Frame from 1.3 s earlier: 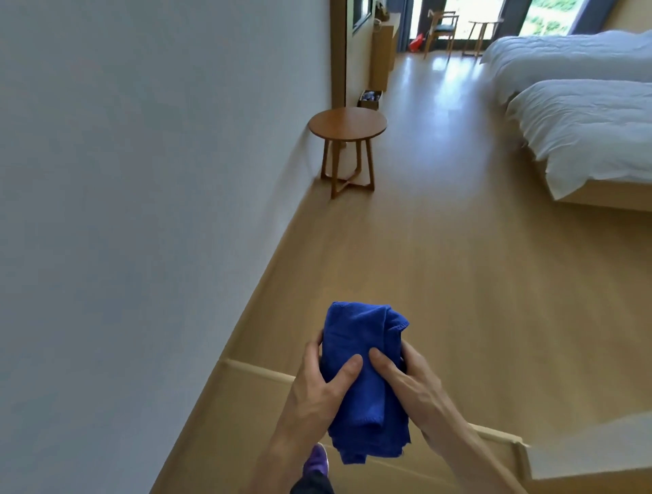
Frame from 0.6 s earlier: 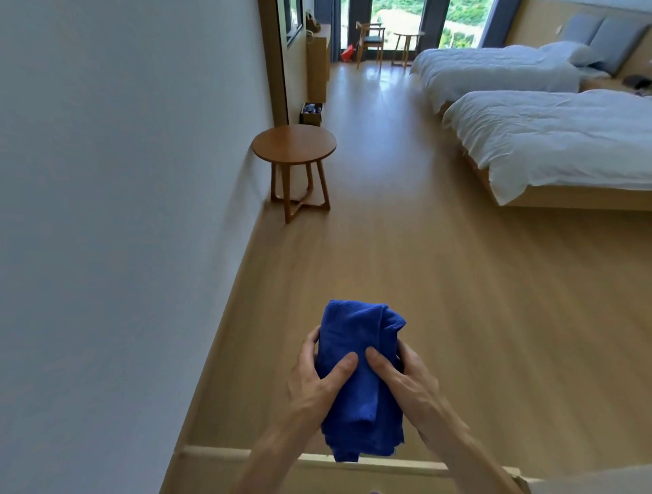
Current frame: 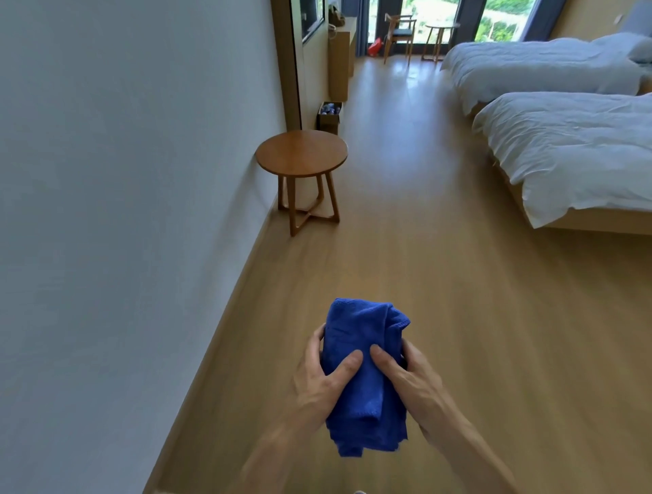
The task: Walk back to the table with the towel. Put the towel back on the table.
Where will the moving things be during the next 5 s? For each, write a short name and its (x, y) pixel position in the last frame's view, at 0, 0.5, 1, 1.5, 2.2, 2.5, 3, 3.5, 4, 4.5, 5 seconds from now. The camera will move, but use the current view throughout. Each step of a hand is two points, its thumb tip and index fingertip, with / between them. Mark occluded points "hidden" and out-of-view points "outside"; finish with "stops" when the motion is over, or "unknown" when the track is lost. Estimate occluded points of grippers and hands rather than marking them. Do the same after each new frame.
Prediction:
folded blue towel: (365, 376) (352, 275) (343, 211) (377, 169) (375, 129) (366, 117) (371, 109) (380, 93) (358, 90) (329, 89) (318, 90)
left hand: (362, 351)/(337, 320) (348, 254)/(332, 245) (340, 196)/(328, 189) (374, 160)/(360, 155) (372, 118)/(360, 118) (363, 109)/(353, 107) (369, 99)/(358, 100) (378, 85)/(366, 88) (352, 84)/(343, 88) (322, 85)/(315, 90) (310, 84)/(310, 93)
right hand: (371, 343)/(368, 336) (357, 253)/(355, 253) (348, 193)/(348, 196) (380, 156)/(378, 159) (376, 116)/(375, 119) (367, 108)/(367, 109) (372, 99)/(373, 101) (380, 88)/(379, 89) (355, 83)/(355, 85) (325, 84)/(325, 85) (312, 88)/(312, 92)

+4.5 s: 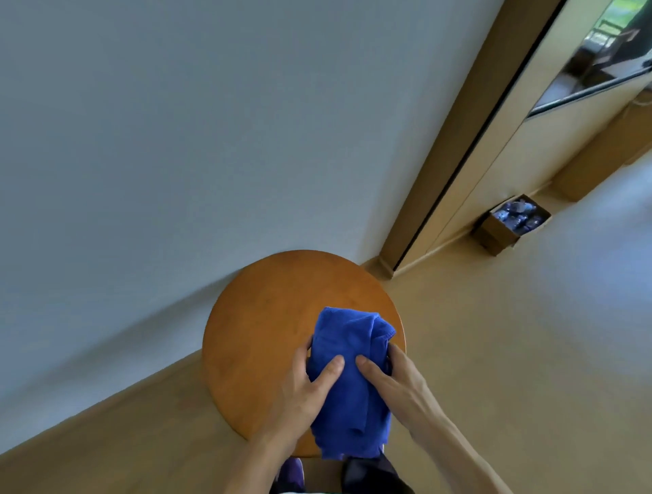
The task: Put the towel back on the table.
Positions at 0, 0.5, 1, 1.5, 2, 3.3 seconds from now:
folded blue towel: (350, 383) (355, 324) (347, 330) (324, 344) (314, 333) (313, 334)
left hand: (340, 354)/(326, 335) (339, 301)/(331, 311) (314, 312)/(330, 315) (300, 330)/(308, 336) (295, 336)/(273, 327) (308, 338)/(289, 325)
right hand: (357, 356)/(361, 350) (350, 303)/(349, 304) (345, 315)/(337, 310) (323, 330)/(319, 329) (326, 317)/(326, 311) (317, 327)/(314, 307)

